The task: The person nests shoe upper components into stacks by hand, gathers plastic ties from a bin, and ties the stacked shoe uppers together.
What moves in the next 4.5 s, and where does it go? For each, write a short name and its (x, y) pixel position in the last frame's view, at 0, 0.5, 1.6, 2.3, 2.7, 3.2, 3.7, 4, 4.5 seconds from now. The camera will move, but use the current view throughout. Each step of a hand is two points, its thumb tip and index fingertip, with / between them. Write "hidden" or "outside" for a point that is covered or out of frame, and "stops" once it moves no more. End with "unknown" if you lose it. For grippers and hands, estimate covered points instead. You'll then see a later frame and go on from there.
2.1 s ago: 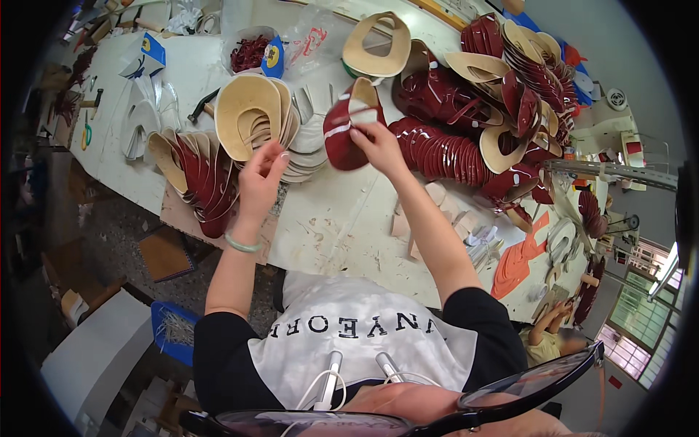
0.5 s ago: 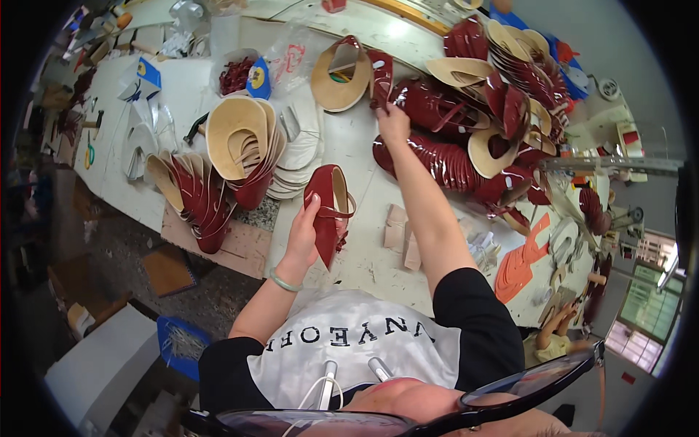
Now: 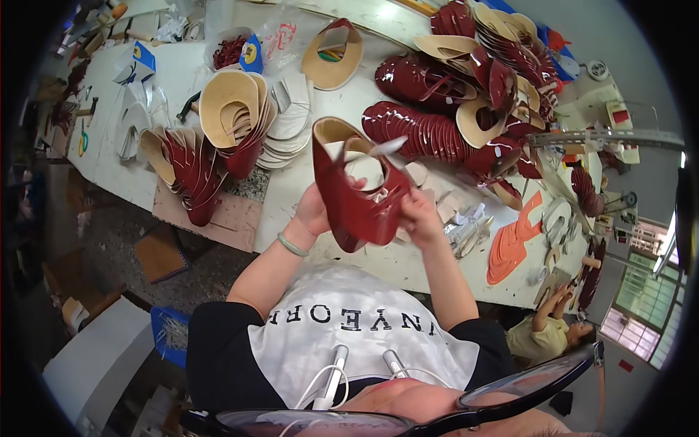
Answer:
red patent shoe upper: (347, 224) (339, 224) (324, 182) (327, 166) (333, 202) (331, 240) (322, 212) (198, 66) (236, 107)
red patent shoe upper: (358, 184) (348, 237) (321, 172) (314, 150) hidden hidden hidden hidden hidden
red patent shoe upper: (332, 55) (332, 55) (332, 55) (331, 100) (334, 198) (333, 241) (326, 211) (196, 64) (236, 103)
left hand: (330, 171)/(352, 172) (338, 206)/(351, 191) (310, 211)/(330, 194) (296, 159)/(317, 148) (335, 212)/(351, 202) (336, 256)/(343, 243) (326, 246)/(331, 225) (256, 104)/(237, 101) (256, 124)/(243, 108)
right hand: (408, 196)/(402, 192) (397, 258)/(391, 241) (343, 175)/(351, 187) (382, 108)/(376, 92) (402, 201)/(392, 184) (370, 236)/(365, 240) (347, 233)/(349, 225) (369, 220)/(365, 214) (497, 162)/(504, 166)

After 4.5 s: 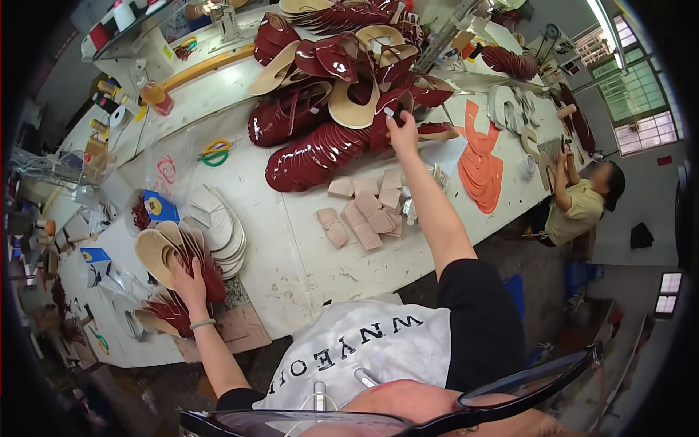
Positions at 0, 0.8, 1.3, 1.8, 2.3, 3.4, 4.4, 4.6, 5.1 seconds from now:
red patent shoe upper: (391, 113) (321, 288) (349, 270) (352, 238) (349, 232) (348, 269) (320, 224) (342, 225) (344, 279)
red patent shoe upper: (437, 131) (437, 131) (437, 131) (437, 129) (427, 177) (349, 262) (318, 226) (340, 225) hidden
red patent shoe upper: (354, 102) (354, 102) (354, 102) (354, 102) (354, 102) (354, 102) (356, 100) (370, 114) (341, 261)
left hand: (193, 257)/(178, 252) (316, 262)/(320, 249) (346, 264)/(338, 232) (314, 235)/(333, 218) (305, 210)/(328, 204) (305, 246)/(324, 235) (273, 227)/(291, 211) (290, 215)/(310, 202) (305, 259)/(322, 238)
right hand: (393, 118)/(404, 114) (363, 273)/(354, 268) (361, 256)/(364, 256) (422, 124)/(426, 131) (469, 186)/(465, 151) (384, 265)/(373, 262) (379, 106)/(383, 104) (410, 151)/(411, 135) (387, 255)/(378, 227)

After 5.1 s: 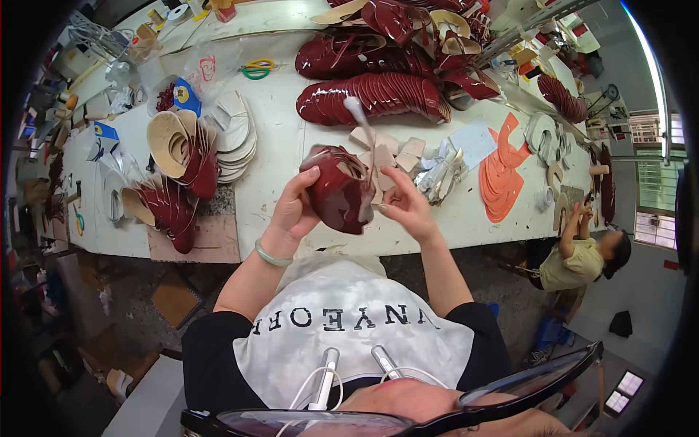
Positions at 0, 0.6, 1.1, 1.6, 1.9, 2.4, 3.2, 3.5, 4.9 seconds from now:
red patent shoe upper: (339, 191) (315, 198) (293, 181) (277, 162) (285, 176) (286, 209) (207, 138) (242, 99) hidden
red patent shoe upper: (341, 189) (311, 195) (287, 174) (271, 155) hidden hidden hidden hidden hidden
red patent shoe upper: (391, 20) (391, 20) (391, 20) (379, 22) (291, 195) (290, 201) (211, 137) (244, 101) (280, 156)
left hand: (308, 166)/(332, 157) (312, 229)/(322, 188) (295, 197)/(299, 173) (254, 160)/(268, 152) (260, 154)/(279, 152) (273, 216)/(290, 188) (250, 198)/(226, 146) (269, 153)/(260, 114) (307, 195)/(338, 200)
right hand: (387, 203)/(388, 171) (339, 194)/(340, 200) (317, 152)/(323, 152) (368, 51)/(393, 12) (349, 176)/(303, 187) (341, 197)/(328, 200) (322, 179)/(319, 169) (340, 154)/(341, 152) (381, 182)/(359, 190)

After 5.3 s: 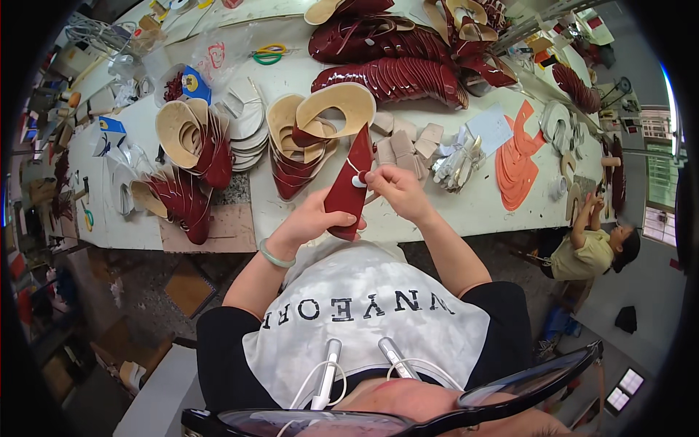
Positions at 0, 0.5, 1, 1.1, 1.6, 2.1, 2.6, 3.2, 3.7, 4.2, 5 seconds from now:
red patent shoe upper: (351, 186) (243, 145) (349, 197) (356, 205) (372, 177) (404, 194) (429, 208) (431, 186) (368, 160) (388, 159) (390, 156)
red patent shoe upper: (333, 111) (333, 111) (357, 192) (366, 201) (389, 177) (425, 196) (453, 214) (452, 190) (386, 161) (407, 158) (409, 154)
left hand: (354, 219)/(362, 197) (260, 169)/(260, 152) (322, 165)/(355, 184) (330, 186)/(356, 195) (348, 181)/(359, 176) (402, 205)/(403, 191) (427, 220)/(430, 200) (434, 214)/(437, 196) (366, 172)/(363, 157) (386, 170)/(383, 160) (386, 165)/(384, 156)
right hand: (369, 178)/(366, 187) (354, 130)/(347, 124) (375, 160)/(361, 151) (377, 170)/(368, 156) (402, 196)/(404, 174) (422, 195)/(425, 179) (454, 218)/(449, 214) (435, 198)/(436, 196) (476, 151)/(482, 162) (470, 146)/(480, 152) (512, 145)/(520, 141)

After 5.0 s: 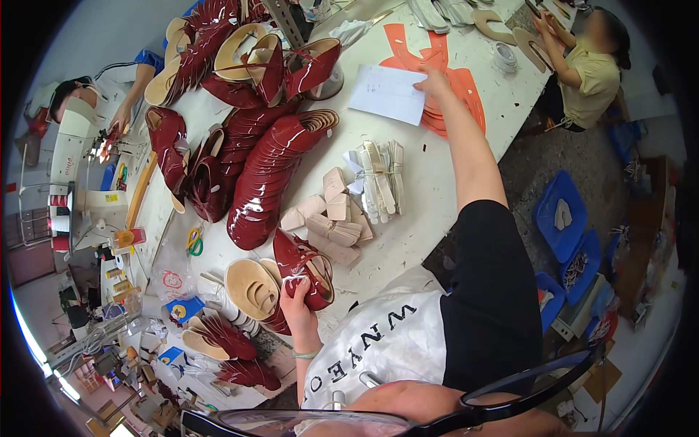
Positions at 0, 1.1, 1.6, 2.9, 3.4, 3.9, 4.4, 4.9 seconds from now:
red patent shoe upper: (304, 270) (315, 264) (273, 278) (292, 310) (286, 293) (239, 312) (220, 289) hidden
red patent shoe upper: (304, 270) (315, 264) (273, 278) hidden hidden hidden hidden hidden
red patent shoe upper: (312, 66) (312, 66) (313, 68) (293, 279) (287, 270) (246, 303) (226, 277) hidden
red patent shoe upper: hidden hidden hidden (160, 236) (160, 236) (147, 225) (153, 319) (235, 342)
left hand: (305, 283)/(301, 273) (291, 283)/(303, 265) (261, 310)/(262, 281) (275, 327)/(283, 312) (273, 312)/(282, 299) (246, 328)/(243, 312) (223, 299)/(222, 273) (259, 339)/(254, 308)
right hand: (414, 86)/(418, 70) (387, 114)/(380, 97) (304, 71)/(312, 44) (331, 263)/(332, 262) (315, 291)/(320, 285) (185, 177)/(169, 174) (191, 219)/(188, 213) (294, 287)/(289, 290)

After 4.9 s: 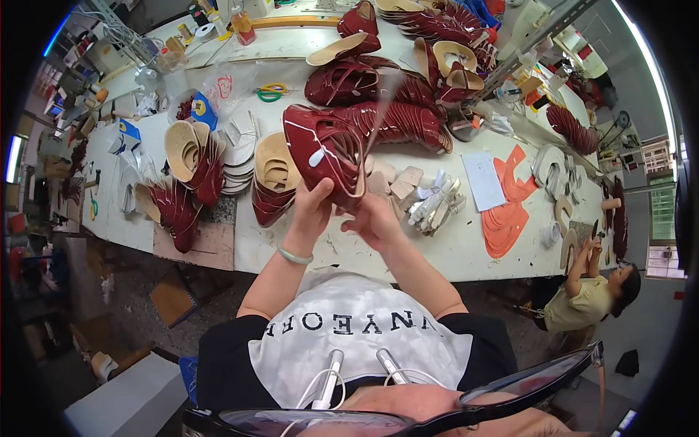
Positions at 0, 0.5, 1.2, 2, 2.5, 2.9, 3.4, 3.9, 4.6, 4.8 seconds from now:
red patent shoe upper: (325, 153) (326, 201) (309, 178) (275, 165) (274, 151) (271, 151) (271, 151) (271, 151) hidden hidden
red patent shoe upper: (343, 48) (343, 48) (343, 48) (343, 48) (344, 49) (301, 95) (302, 183) (309, 163) (272, 152) (275, 138)
red patent shoe upper: hidden hidden hidden (338, 75) (338, 75) (338, 75) (338, 75) (338, 75) (354, 69) (348, 55)
left hand: (325, 179)/(336, 160) (329, 228)/(334, 202) (319, 229)/(323, 209) (293, 199)/(283, 185) (282, 171)/(278, 152) (273, 123)/(293, 113) (304, 204)/(312, 173) (310, 171)/(313, 163) (291, 176)/(282, 161) (298, 141)/(290, 127)
right hand: (363, 188)/(348, 187) (364, 192)/(352, 200) (334, 206)/(342, 207) (368, 274)/(378, 281) (358, 58)/(355, 53) (346, 105)/(343, 101) (333, 186)/(328, 190) (323, 174)/(325, 175) (357, 88)/(358, 71) (357, 80)/(360, 58)

